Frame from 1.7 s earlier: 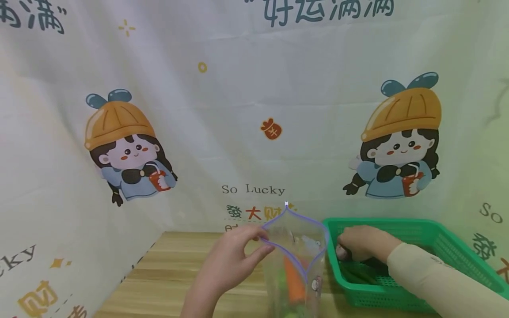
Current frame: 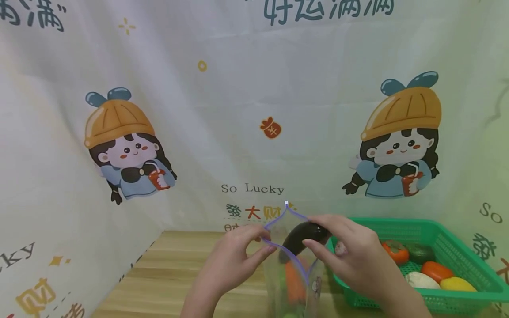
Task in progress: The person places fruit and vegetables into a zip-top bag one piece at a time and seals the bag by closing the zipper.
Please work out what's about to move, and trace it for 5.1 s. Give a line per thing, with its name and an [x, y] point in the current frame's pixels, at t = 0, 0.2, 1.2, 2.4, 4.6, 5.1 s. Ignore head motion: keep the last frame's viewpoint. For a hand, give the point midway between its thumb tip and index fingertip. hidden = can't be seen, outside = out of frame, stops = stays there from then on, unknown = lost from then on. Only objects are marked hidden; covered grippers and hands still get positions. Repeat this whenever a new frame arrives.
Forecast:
clear zip-top bag with purple zipper: [293, 272] [292, 272] [293, 276] [289, 272] [276, 266] [276, 266]
dark purple eggplant: [301, 238] [296, 245] [272, 301] [275, 307] [265, 303] [265, 303]
white cauliflower: [422, 281] [422, 281] [422, 281] [422, 281] [416, 276] [417, 264]
left hand: [266, 241] [266, 241] [267, 246] [261, 244] [255, 231] [255, 231]
right hand: [296, 226] [285, 231] [294, 294] [296, 255] [383, 265] [383, 251]

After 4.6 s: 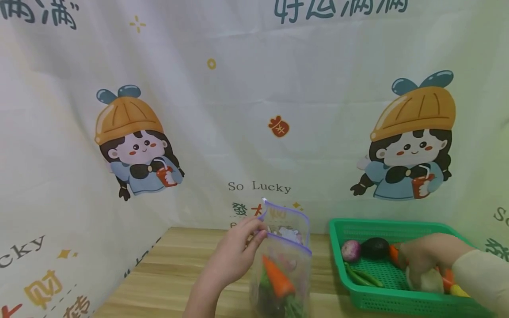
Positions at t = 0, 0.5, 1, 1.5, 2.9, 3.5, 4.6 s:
white cauliflower: [425, 280] [427, 268] [383, 210] [294, 205] [273, 276] stops
left hand: [261, 230] [262, 230] [271, 235] [265, 234] [255, 230] [263, 228] [258, 232]
right hand: [391, 268] [391, 254] [354, 209] [275, 202] [283, 224] [301, 222] [359, 216]

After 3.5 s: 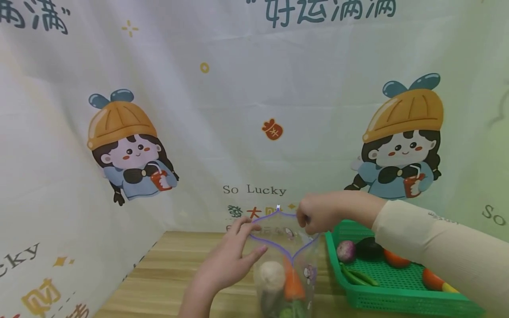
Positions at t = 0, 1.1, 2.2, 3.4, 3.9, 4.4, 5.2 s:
round red-orange tomato: [397, 259] [397, 259] [397, 257] [399, 262] [400, 271] [394, 265] [347, 220]
right hand: [296, 224] [354, 216] [383, 246] [379, 244] [376, 258] [371, 251] [329, 210]

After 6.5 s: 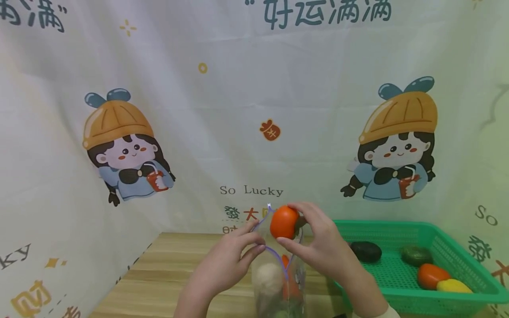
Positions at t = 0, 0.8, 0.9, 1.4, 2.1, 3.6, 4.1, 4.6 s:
round red-orange tomato: [285, 223] [275, 298] stops
dark avocado: [366, 252] [366, 252] [366, 252] [366, 252] [366, 252] [369, 251] [376, 258] [374, 245]
right hand: [275, 218] [278, 225] [278, 226] [278, 228] [307, 190] [273, 256] [269, 259] [347, 237]

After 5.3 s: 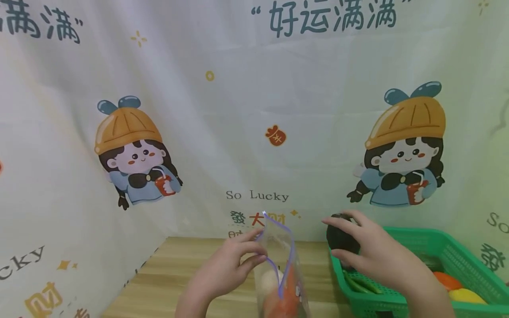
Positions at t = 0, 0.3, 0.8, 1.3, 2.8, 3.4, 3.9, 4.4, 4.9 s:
dark avocado: [342, 236] [312, 228] [289, 234] [284, 260] stops
purple onion: [348, 264] [348, 264] [348, 264] [348, 264] [349, 259] [349, 261] [350, 262] [349, 262] [336, 223]
right hand: [314, 228] [293, 220] [276, 226] [278, 227] [330, 246] [334, 253] [334, 254] [333, 254] [324, 223]

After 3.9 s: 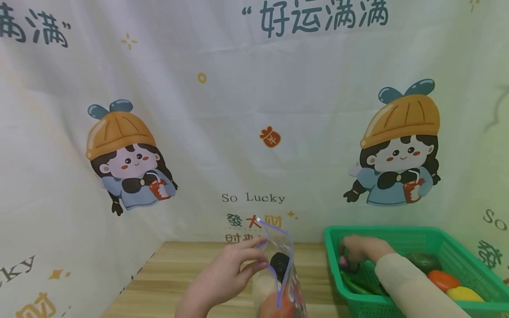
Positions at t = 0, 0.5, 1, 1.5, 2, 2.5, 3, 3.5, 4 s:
clear zip-top bag with purple zipper: [278, 275] [277, 275] [277, 278] [274, 278] [278, 279] [278, 279] [276, 278] [277, 282] [292, 283]
white cauliflower: [264, 286] [264, 286] [264, 286] [264, 286] [264, 286] [264, 286] [264, 292] [263, 298] [272, 292]
round red-orange tomato: [275, 307] [275, 307] [275, 307] [275, 307] [275, 307] [275, 307] [277, 310] [278, 316] [286, 314]
purple onion: [348, 262] [347, 262] [333, 224] [303, 219] [278, 239] [280, 272] [273, 275] [278, 283] [291, 282]
left hand: [262, 258] [261, 258] [260, 259] [250, 259] [254, 258] [254, 257] [246, 250] [249, 257] [263, 247]
right hand: [332, 255] [331, 255] [321, 224] [294, 219] [271, 236] [277, 246] [281, 238] [279, 252] [305, 247]

